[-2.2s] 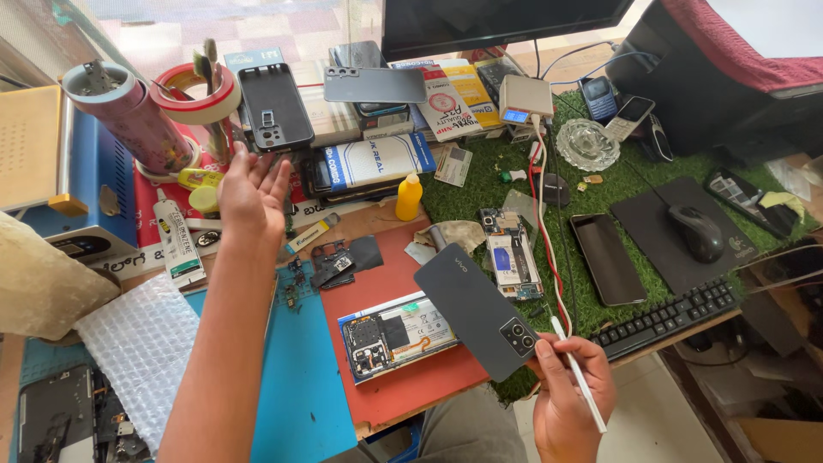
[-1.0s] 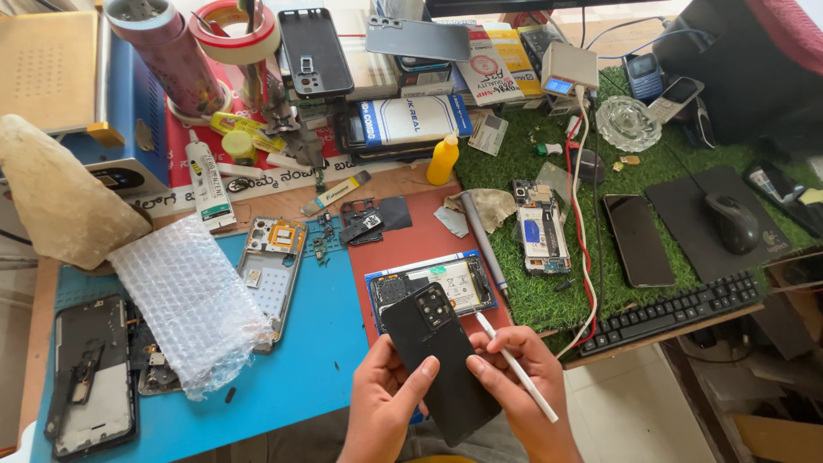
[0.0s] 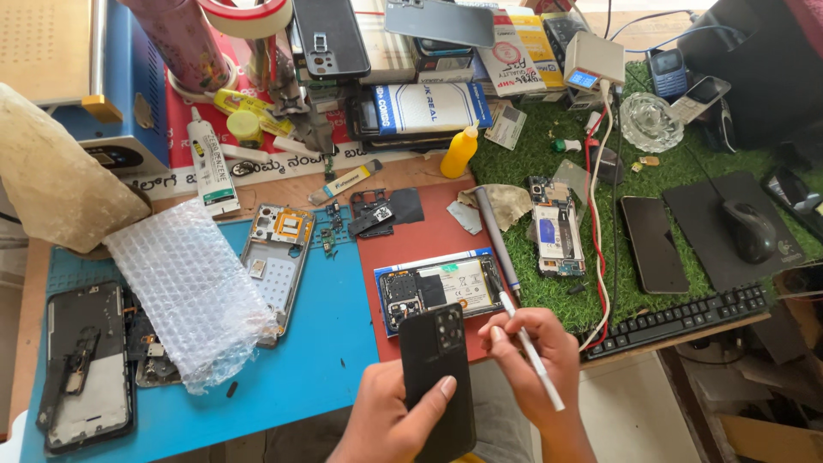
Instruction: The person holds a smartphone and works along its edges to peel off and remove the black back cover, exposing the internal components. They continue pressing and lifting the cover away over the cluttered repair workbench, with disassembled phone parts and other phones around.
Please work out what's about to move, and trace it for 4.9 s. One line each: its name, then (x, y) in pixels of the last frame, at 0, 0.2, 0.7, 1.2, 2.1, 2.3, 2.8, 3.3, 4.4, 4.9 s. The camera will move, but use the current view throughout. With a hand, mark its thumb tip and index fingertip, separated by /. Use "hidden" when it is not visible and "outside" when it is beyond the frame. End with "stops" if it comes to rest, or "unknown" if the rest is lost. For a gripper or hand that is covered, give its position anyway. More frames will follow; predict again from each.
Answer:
black phone back cover: (437, 383) (434, 380) (437, 381) (438, 384) (440, 375) (438, 376) (418, 355) (423, 349) (430, 357) (419, 356)
thin white craft knife: (532, 355) (529, 365) (512, 364) (514, 366) (496, 363) (512, 342) (555, 297) (520, 271) stops
left hand: (448, 388)/(445, 385) (442, 381)/(449, 373) (451, 383)/(452, 379) (452, 386)/(449, 385) (452, 371)/(450, 367) (450, 370)/(449, 376) (428, 348)/(435, 356) (435, 344)/(441, 346) (443, 360)/(442, 359) (430, 351)/(439, 350)
right hand: (494, 336)/(506, 331) (492, 348)/(500, 339) (472, 352)/(485, 343) (478, 355)/(487, 343) (472, 338)/(485, 331) (491, 315)/(502, 313) (539, 291)/(548, 282) (509, 286)/(518, 271) (501, 291)/(505, 289) (481, 335)/(483, 334)

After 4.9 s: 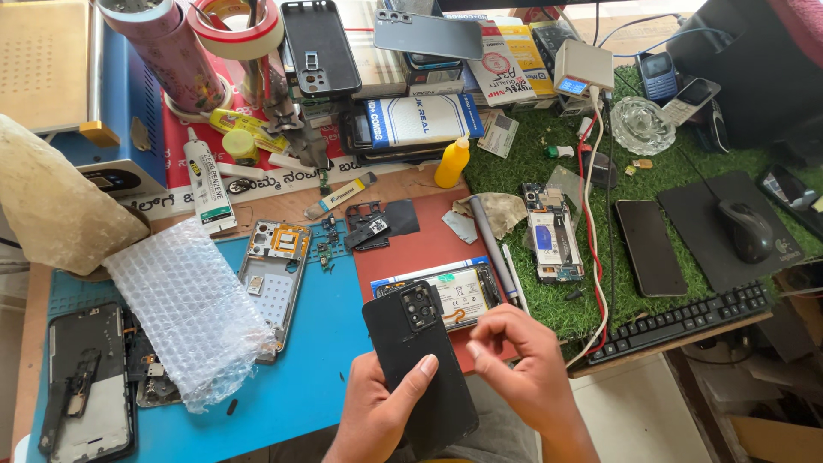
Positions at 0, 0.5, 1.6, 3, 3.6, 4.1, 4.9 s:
black phone back cover: (419, 367) (433, 373) (432, 376) (440, 360) (440, 359) (455, 358) (439, 378)
left hand: (431, 362)/(440, 360) (447, 375)/(450, 353) (447, 377)/(446, 370) (447, 386)/(449, 364) (448, 386)/(447, 369) (445, 401)/(447, 381) (454, 379)/(454, 372)
right hand: (482, 344)/(483, 342) (465, 351)/(457, 346) (468, 355)/(459, 351) (455, 357)/(458, 340) (460, 363)/(466, 341) (456, 364)/(465, 352) (484, 358)/(491, 344)

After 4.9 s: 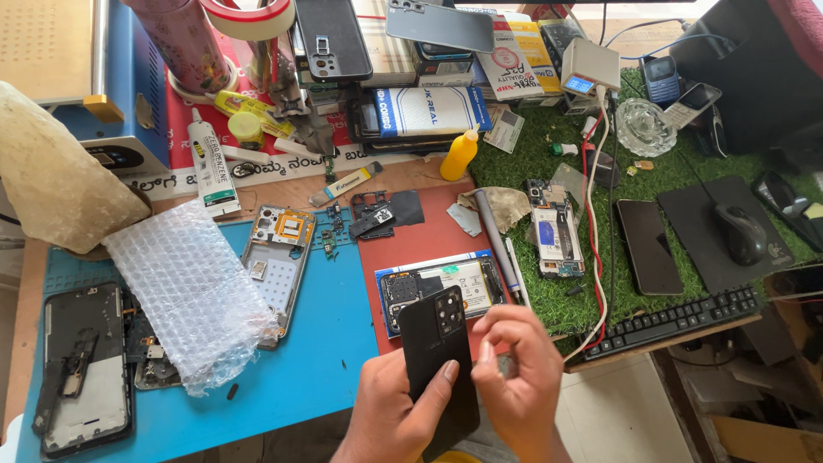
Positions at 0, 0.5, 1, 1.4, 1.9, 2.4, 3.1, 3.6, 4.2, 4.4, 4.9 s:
black phone back cover: (438, 369) (438, 352) (457, 350) (446, 354) (454, 388) stops
left hand: (454, 371)/(454, 364) (450, 371)/(450, 350) (447, 388)/(451, 369) (454, 371)/(450, 363) (462, 398)/(473, 384) (465, 412)/(468, 389) (464, 410)/(465, 392) (461, 408)/(472, 381) (463, 408)/(472, 383) (461, 406)/(468, 385) (461, 408)/(462, 397)
right hand: (483, 351)/(491, 336) (459, 355)/(470, 332) (459, 363)/(470, 351) (485, 358)/(491, 349) (504, 357)/(482, 338) (503, 346)/(487, 346) (502, 350)/(492, 346) (501, 349)/(490, 344) stops

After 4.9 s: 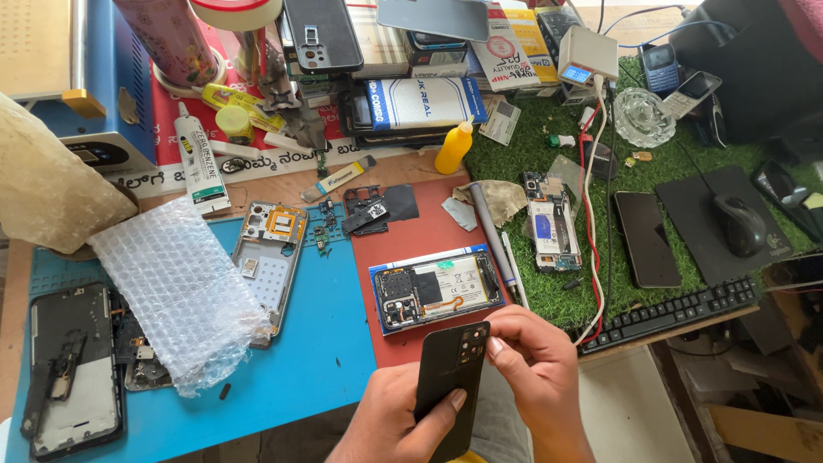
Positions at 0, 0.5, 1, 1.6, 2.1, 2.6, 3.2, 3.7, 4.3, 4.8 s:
black phone back cover: (450, 388) (450, 387) (449, 380) (426, 377) (438, 389) stops
left hand: (458, 404)/(458, 393) (456, 403)/(457, 389) (454, 395)/(454, 384) (439, 376)/(441, 379) (453, 395)/(445, 396) (449, 398)/(450, 382) (450, 403)/(450, 384) (449, 399)/(448, 390) (448, 399)/(445, 394) (447, 396)/(446, 387)
right hand: (494, 343)/(484, 336) (490, 335)/(487, 331) (492, 331)/(495, 331) (502, 347)/(504, 344) (483, 340)/(471, 328) (482, 347)/(471, 338) (485, 349)/(474, 343) (497, 330)/(492, 330) (479, 341)/(464, 332) (484, 350)/(470, 339)

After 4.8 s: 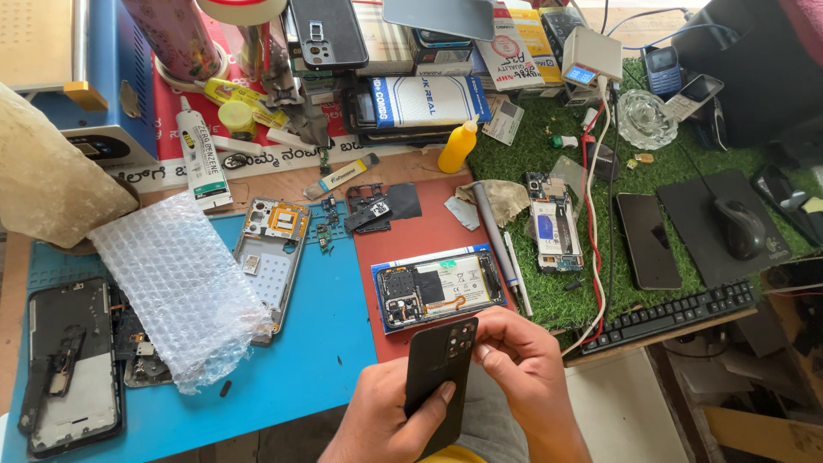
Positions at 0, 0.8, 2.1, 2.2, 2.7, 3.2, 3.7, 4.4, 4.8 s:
black phone back cover: (438, 386) (439, 385) (443, 364) (445, 361) (445, 361) (408, 366) (430, 386) (442, 389) (439, 389)
left hand: (447, 395)/(446, 386) (447, 391)/(445, 384) (448, 385)/(439, 381) (446, 385)/(436, 384) (446, 386)/(445, 377) (422, 362)/(425, 353) (441, 390)/(449, 375) (453, 400)/(456, 374) (450, 398)/(455, 369)
right hand: (484, 350)/(470, 338) (485, 352)/(474, 334) (477, 340)/(471, 329) (476, 335)/(475, 328) (467, 334)/(476, 334) (473, 347)/(480, 344) (479, 352)/(462, 342) (482, 359)/(469, 350) (487, 360)/(469, 351)

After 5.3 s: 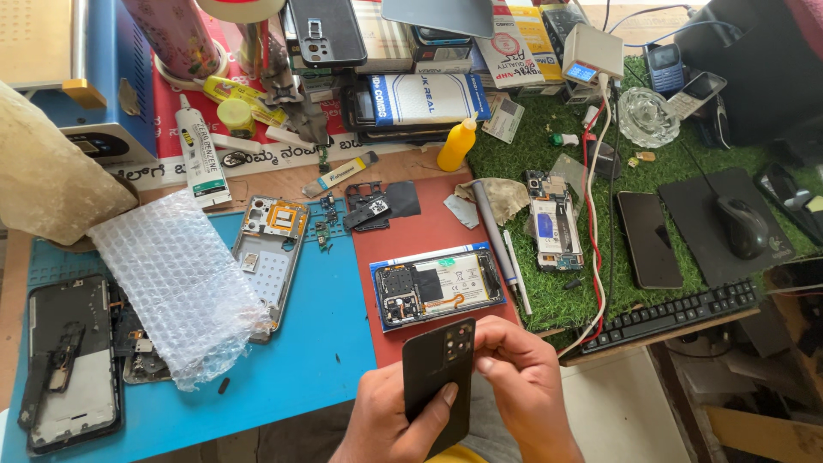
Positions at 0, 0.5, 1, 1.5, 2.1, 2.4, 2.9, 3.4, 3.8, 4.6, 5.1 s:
black phone back cover: (437, 387) (439, 387) (441, 388) (438, 388) (438, 385) (439, 383) (438, 380) (436, 373) (436, 363) (428, 271) (437, 259)
left hand: (449, 394)/(452, 366) (449, 392)/(456, 362) (451, 393)/(455, 371) (445, 392)/(449, 376) (448, 389)/(451, 372) (447, 388)/(447, 376) (449, 384)/(446, 375) (447, 377)/(447, 369) (447, 362)/(444, 357) (439, 274)/(445, 266) (417, 206)/(423, 217)
right hand: (481, 359)/(468, 348) (481, 361)/(473, 345) (483, 363)/(476, 348) (482, 362)/(473, 344) (480, 355)/(471, 339) (479, 356)/(472, 336) (484, 350)/(471, 330) (485, 345)/(470, 323) (476, 332)/(466, 312) (466, 259)/(458, 241) (450, 231)/(441, 221)

